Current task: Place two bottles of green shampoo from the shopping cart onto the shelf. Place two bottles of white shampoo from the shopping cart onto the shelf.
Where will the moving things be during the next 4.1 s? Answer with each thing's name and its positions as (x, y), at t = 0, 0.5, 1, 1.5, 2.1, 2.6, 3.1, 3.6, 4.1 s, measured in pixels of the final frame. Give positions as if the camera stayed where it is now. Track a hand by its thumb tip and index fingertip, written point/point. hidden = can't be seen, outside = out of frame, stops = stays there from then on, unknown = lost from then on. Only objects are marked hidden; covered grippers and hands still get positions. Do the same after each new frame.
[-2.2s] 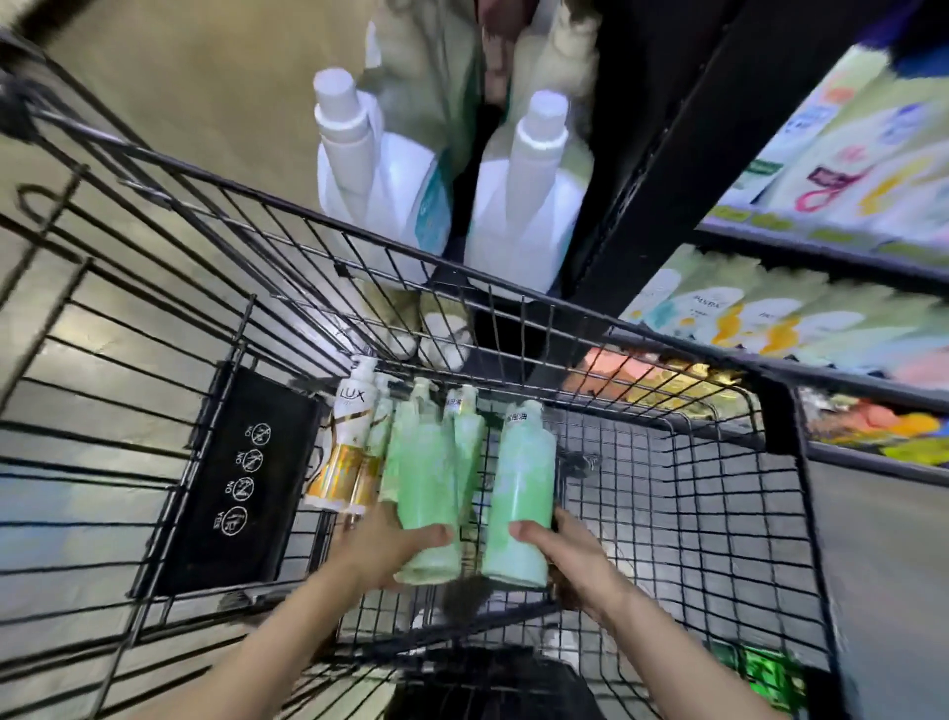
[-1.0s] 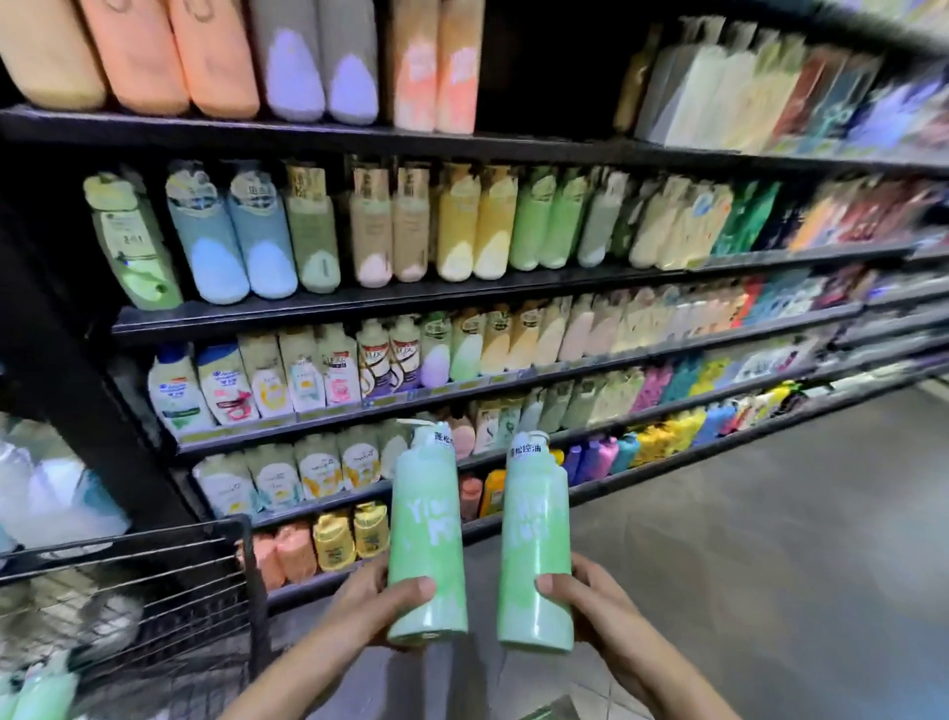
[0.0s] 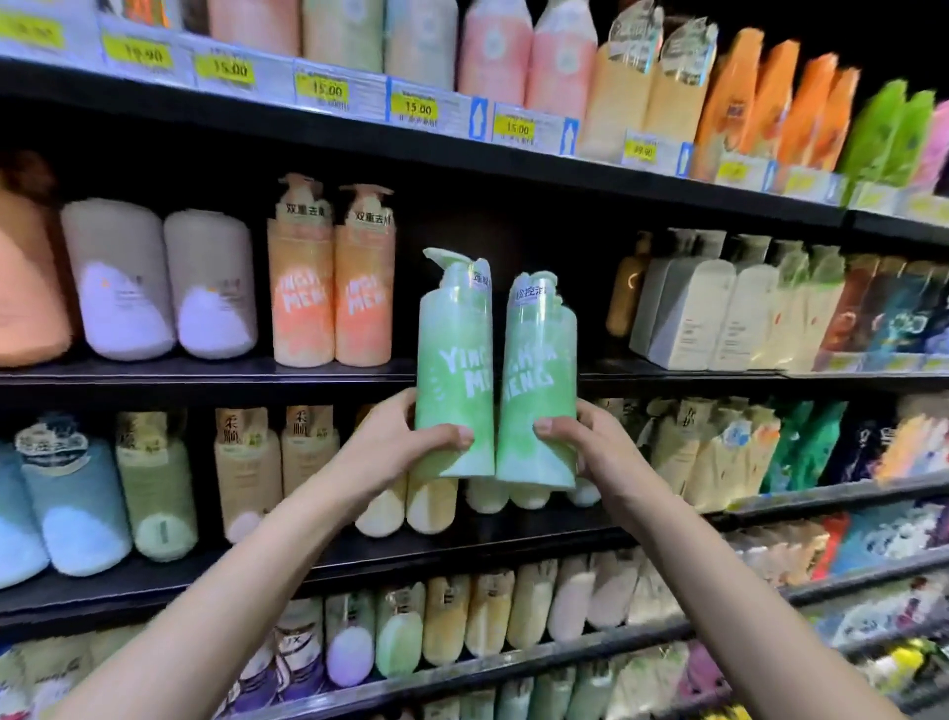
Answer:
green pump shampoo bottle: (455, 374) (476, 279) (460, 290) (455, 291) (452, 286) (437, 278) (428, 277) (428, 277) (453, 273)
green pump shampoo bottle: (538, 386) (538, 292) (505, 294) (504, 293) (496, 288) (479, 282) (473, 281) (471, 280) (488, 274)
left hand: (471, 440)/(462, 406) (496, 328)/(473, 299) (467, 341)/(460, 316) (470, 323)/(435, 302) (463, 329)/(431, 309) (461, 324)/(409, 303) (446, 320)/(407, 303) (444, 324)/(405, 307) (469, 345)/(431, 317)
right hand: (530, 431)/(522, 411) (525, 330)/(529, 309) (499, 339)/(504, 308) (493, 339)/(506, 304) (481, 333)/(496, 305) (467, 327)/(480, 301) (460, 330)/(480, 302) (460, 331)/(479, 302) (482, 322)/(498, 304)

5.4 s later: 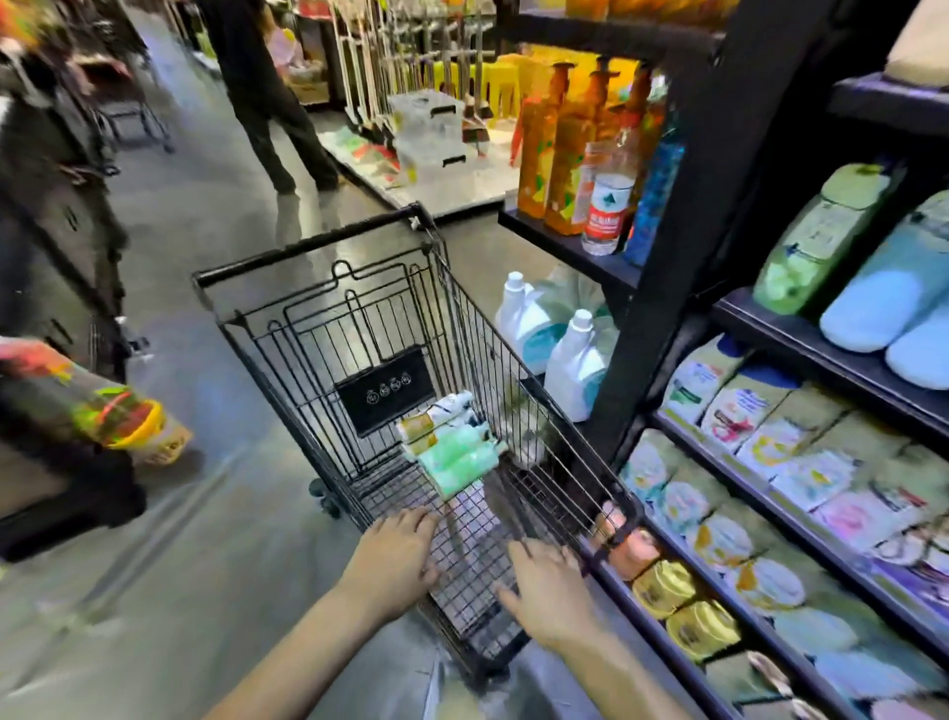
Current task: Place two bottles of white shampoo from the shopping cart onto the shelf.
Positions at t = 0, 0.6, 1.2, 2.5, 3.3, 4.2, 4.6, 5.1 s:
green pump shampoo bottle: (452, 447) (452, 447) (452, 447) (452, 447) (641, 704) outside hidden hidden
green pump shampoo bottle: (469, 468) (469, 468) (469, 468) (489, 497) outside outside hidden hidden
left hand: (440, 554)/(439, 498) (414, 468)/(418, 449) (436, 450)/(440, 440) (439, 455)/(444, 454) outside outside unknown
right hand: (495, 577)/(506, 546) (450, 506)/(475, 505) (447, 462)/(469, 484) (459, 494)/(480, 502) outside outside unknown

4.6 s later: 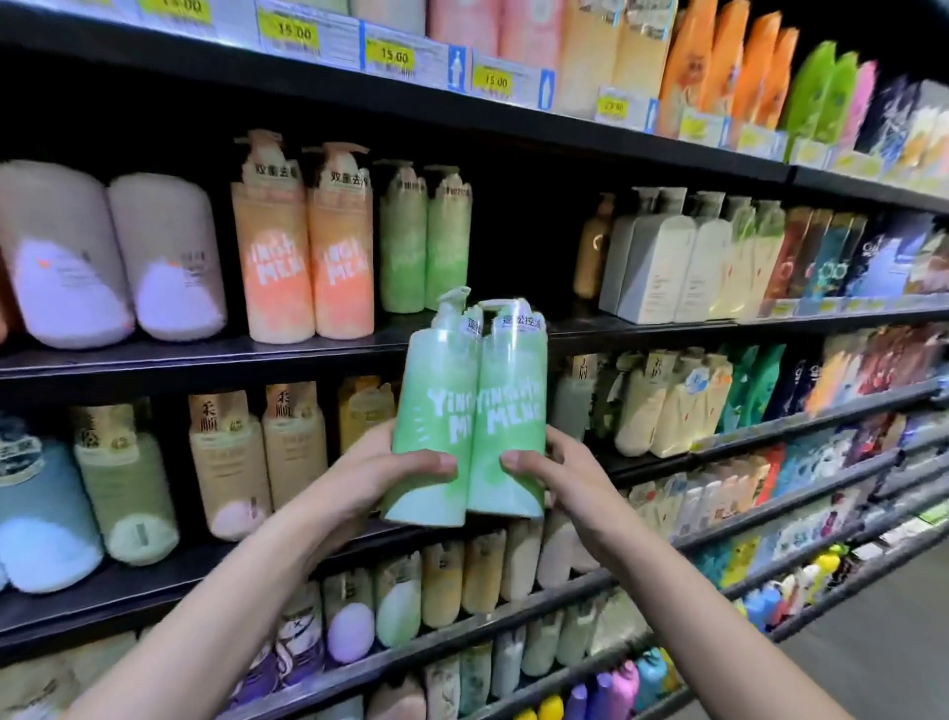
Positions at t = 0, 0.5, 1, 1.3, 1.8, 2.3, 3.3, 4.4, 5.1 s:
green pump shampoo bottle: (436, 420) (453, 256) (424, 259) (419, 259) (418, 258) (417, 254) (414, 249) hidden hidden
green pump shampoo bottle: (509, 416) (504, 261) (472, 259) (473, 260) (472, 259) (462, 255) (456, 256) hidden hidden
left hand: (450, 472)/(464, 438) (484, 290)/(478, 269) (455, 303)/(447, 286) (471, 310)/(407, 297) (441, 305)/(410, 290) (437, 294)/(402, 289) (440, 299)/(407, 282) unknown
right hand: (500, 467)/(495, 437) (499, 295)/(495, 278) (472, 303)/(472, 275) (469, 306)/(478, 272) (469, 305)/(475, 274) (461, 299)/(473, 296) (455, 309)/(466, 287) outside unknown

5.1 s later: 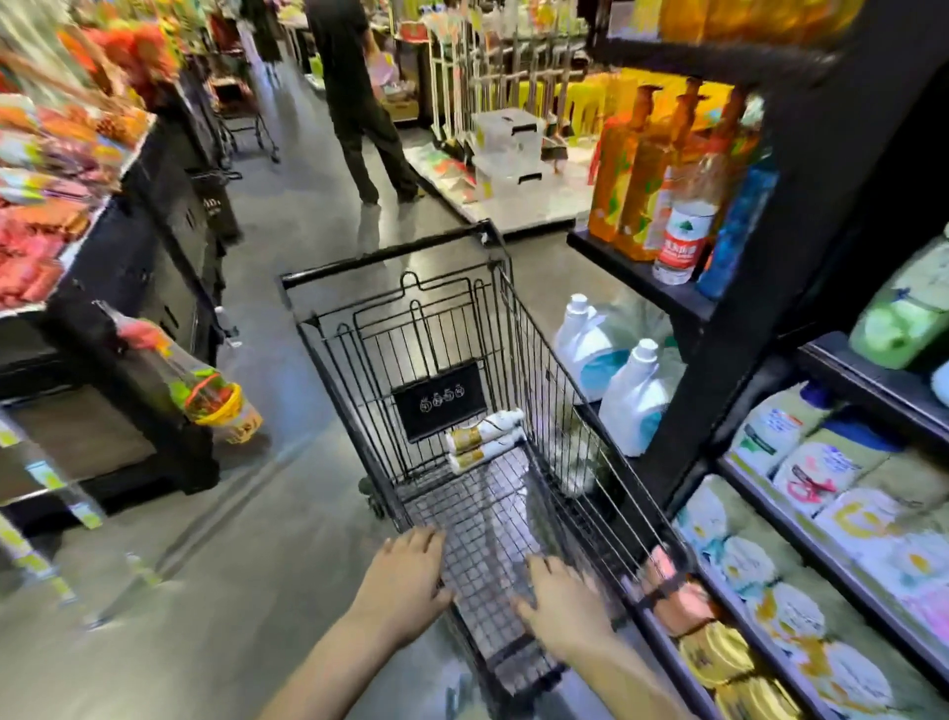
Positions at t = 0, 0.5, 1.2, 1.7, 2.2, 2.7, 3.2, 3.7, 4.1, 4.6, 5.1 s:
white and gold LUX bottle: (482, 432) (482, 432) (482, 432) (488, 432) (470, 426) (461, 421) (485, 449) (571, 596) outside hidden hidden
white and gold LUX bottle: (486, 451) (486, 451) (486, 451) (486, 451) (486, 451) (489, 446) (509, 481) (609, 659) outside hidden hidden
left hand: (455, 576)/(447, 516) (435, 449)/(441, 427) (469, 433)/(478, 417) (476, 429)/(483, 417) (473, 431)/(463, 421) (464, 427)/(458, 412) (487, 448)/(487, 432) (561, 632)/(573, 593) outside unknown
right hand: (510, 597)/(523, 555) (480, 487)/(499, 478) (468, 476)/(486, 479) (477, 481)/(492, 484) (475, 455)/(481, 466) (472, 444)/(482, 447) (494, 466)/(510, 490) (565, 652)/(587, 650) outside unknown

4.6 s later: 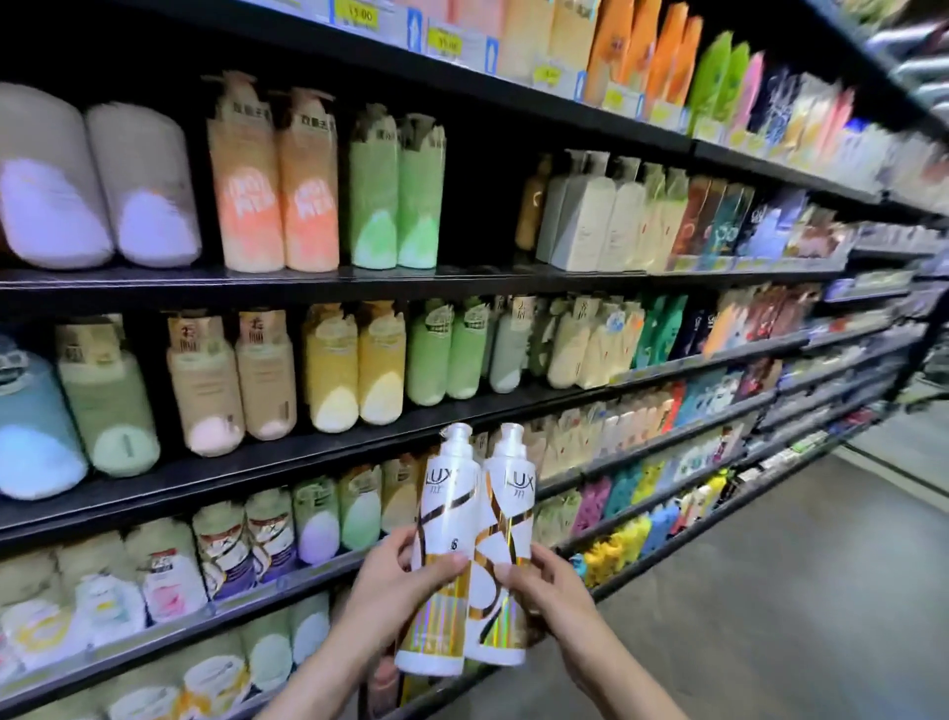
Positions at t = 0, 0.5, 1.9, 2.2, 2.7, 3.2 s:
white and gold LUX bottle: (443, 552) (499, 327) (478, 206) (479, 203) (469, 196) (467, 196)
white and gold LUX bottle: (503, 549) (542, 329) (506, 211) (505, 211) (491, 207) (490, 209)
left hand: (469, 567)/(446, 538) (516, 335)/(495, 324) (497, 239)/(471, 219) (500, 237)/(473, 221) (475, 234)/(469, 241) (478, 229)/(464, 239)
right hand: (490, 588)/(486, 556) (537, 342)/(530, 336) (501, 244)/(511, 220) (505, 242)/(503, 225) (490, 240)/(496, 218) (487, 242)/(495, 220)

